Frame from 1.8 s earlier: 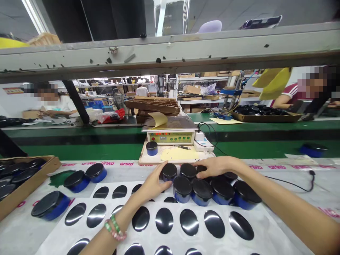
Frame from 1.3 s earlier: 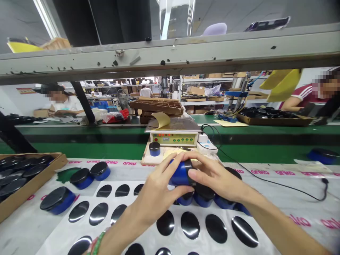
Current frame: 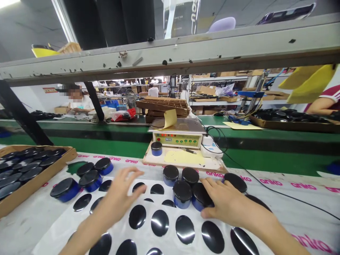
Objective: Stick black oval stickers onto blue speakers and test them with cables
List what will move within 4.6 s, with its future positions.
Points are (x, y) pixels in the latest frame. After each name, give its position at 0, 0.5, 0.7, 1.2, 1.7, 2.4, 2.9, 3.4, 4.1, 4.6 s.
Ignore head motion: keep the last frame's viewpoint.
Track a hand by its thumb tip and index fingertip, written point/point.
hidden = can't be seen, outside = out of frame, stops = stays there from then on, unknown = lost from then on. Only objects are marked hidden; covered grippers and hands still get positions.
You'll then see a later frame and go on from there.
blue speaker with black top: (202, 196) (204, 191) (192, 195) (192, 198) (126, 175) (106, 178) stops
blue speaker with black top: (216, 206) (216, 206) (216, 206) (216, 206) (216, 206) (225, 197) (205, 193) (205, 197) (240, 192) (233, 193)
blue speaker with black top: (235, 183) (235, 183) (235, 183) (235, 183) (233, 182) (231, 181) (210, 176) hidden hidden (211, 179)
blue speaker with black top: (338, 167) (338, 167) (338, 167) (338, 167) (338, 167) (338, 167) (338, 167) (338, 167) (301, 152) hidden
blue speaker with black top: (171, 175) (171, 175) (171, 175) (171, 175) (171, 175) (176, 173) stops
left hand: (141, 184)/(142, 172) (198, 224)/(186, 170) (198, 216)/(191, 174) (188, 207)/(190, 178) (130, 182)/(127, 167) (189, 215)/(187, 181) (196, 213)/(186, 178) (209, 196)/(202, 171) (251, 202)/(245, 175) (232, 183)/(241, 192)
right hand: (205, 207)/(200, 186) (211, 203)/(194, 171) (201, 200)/(188, 176) (194, 186)/(188, 181) (203, 190)/(197, 165) (226, 207)/(220, 183) (208, 209)/(200, 179) (206, 187)/(206, 168) (283, 151)/(284, 147) outside/(336, 176)

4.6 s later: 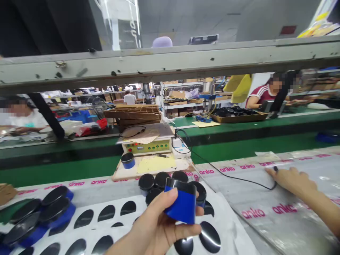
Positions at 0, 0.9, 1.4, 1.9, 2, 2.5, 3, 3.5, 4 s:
blue speaker with black top: (189, 192) (166, 203) (166, 203) (166, 203) (166, 203) (166, 203) (166, 203) (173, 203) (178, 204)
blue speaker with black top: (181, 201) hidden hidden outside outside (162, 239) (158, 251) (197, 246) outside
black test cable: (276, 179) (176, 243) (177, 234) (178, 227) outside outside (238, 214) (261, 186) (261, 186)
left hand: (178, 187)/(190, 191) (135, 207)/(164, 206) (117, 230)/(153, 207) outside/(136, 199) outside/(158, 221) outside (153, 243)/(157, 210) (198, 245)/(194, 210) (184, 218)/(181, 186)
right hand: (261, 151)/(258, 155) outside/(170, 243) unknown

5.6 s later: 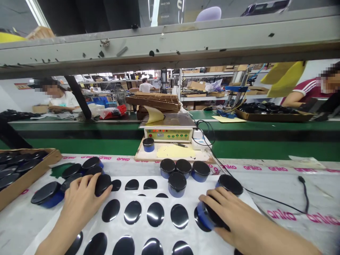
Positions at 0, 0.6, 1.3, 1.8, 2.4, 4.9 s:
blue speaker with black top: (177, 184) (189, 188) (191, 189) stops
blue speaker with black top: (200, 171) (207, 162) (166, 192) (113, 169) stops
blue speaker with black top: (211, 215) (214, 212) (214, 212) (212, 211) (203, 169) (205, 170)
blue speaker with black top: (167, 168) (167, 168) (167, 168) (167, 168) (172, 167) (175, 175)
left hand: (105, 184)/(100, 174) (194, 200)/(191, 176) (170, 201)/(166, 163) (118, 166)/(116, 161) (174, 174)/(176, 158) (170, 195)/(178, 194)
right hand: (224, 229)/(200, 205) (206, 162)/(200, 153) (164, 195)/(154, 176) (214, 226)/(203, 196) (199, 174)/(198, 158) unknown

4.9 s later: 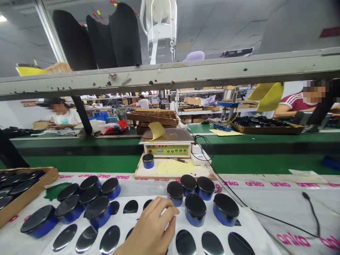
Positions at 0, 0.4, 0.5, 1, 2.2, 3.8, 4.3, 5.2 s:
blue speaker with black top: (195, 210) (195, 210) (195, 210) (195, 210) (197, 211) (72, 222) (75, 225) (75, 225)
blue speaker with black top: (226, 209) (226, 209) (226, 209) (226, 209) (226, 209) (225, 209) (205, 193) (205, 193)
blue speaker with black top: (205, 188) (205, 188) (205, 188) (205, 188) (210, 190) (208, 190) (206, 190) outside
left hand: (170, 216)/(179, 215) (166, 219)/(174, 221) (166, 220)/(174, 222) (176, 205)/(182, 185) (203, 230)/(197, 191) (83, 218)/(69, 205) outside/(158, 231) outside/(156, 223)

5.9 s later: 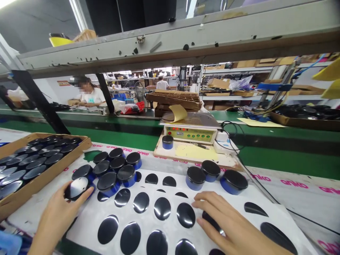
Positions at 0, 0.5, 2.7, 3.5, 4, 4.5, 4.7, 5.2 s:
blue speaker with black top: (108, 184) (108, 184) (108, 184) (104, 183) (137, 199) (134, 201) stops
blue speaker with black top: (78, 188) (85, 186) stops
black oval sticker: hidden hidden outside (158, 205) (130, 176) (121, 191) (121, 191) (125, 193)
left hand: (92, 184)/(77, 182) (150, 188)/(151, 181) (186, 235)/(190, 209) (136, 177)/(119, 173) (138, 204)/(130, 185) (138, 210)/(129, 186) stops
right hand: (201, 218)/(191, 206) (207, 173)/(204, 157) outside unknown

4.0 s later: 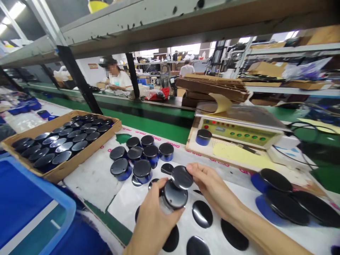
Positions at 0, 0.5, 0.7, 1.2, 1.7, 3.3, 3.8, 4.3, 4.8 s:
blue speaker with black top: (174, 196) (172, 198) (172, 198) (172, 197) (172, 196) (165, 131) stops
blue speaker with black top: (166, 152) (166, 152) (166, 152) (166, 152) (166, 152) (175, 153) (172, 205) (185, 213) (185, 214)
black oval sticker: (182, 177) (165, 188) (164, 188) (167, 190) (167, 190) (165, 128) stops
black oval sticker: hidden hidden hidden hidden hidden hidden outside (208, 230) (184, 208)
left hand: (175, 201)/(167, 179) (174, 207)/(165, 180) (174, 207)/(165, 179) (174, 205)/(165, 179) (173, 206)/(165, 179) (177, 162)/(175, 145) (178, 210)/(167, 186) (188, 230)/(175, 187) (189, 232)/(175, 187)
right hand: (186, 162)/(190, 177) (175, 176)/(182, 189) (175, 178)/(181, 190) (175, 181)/(180, 190) (175, 181)/(180, 190) (175, 135)/(177, 131) (199, 253)/(174, 236) (205, 221)/(217, 214) (187, 193)/(196, 209)

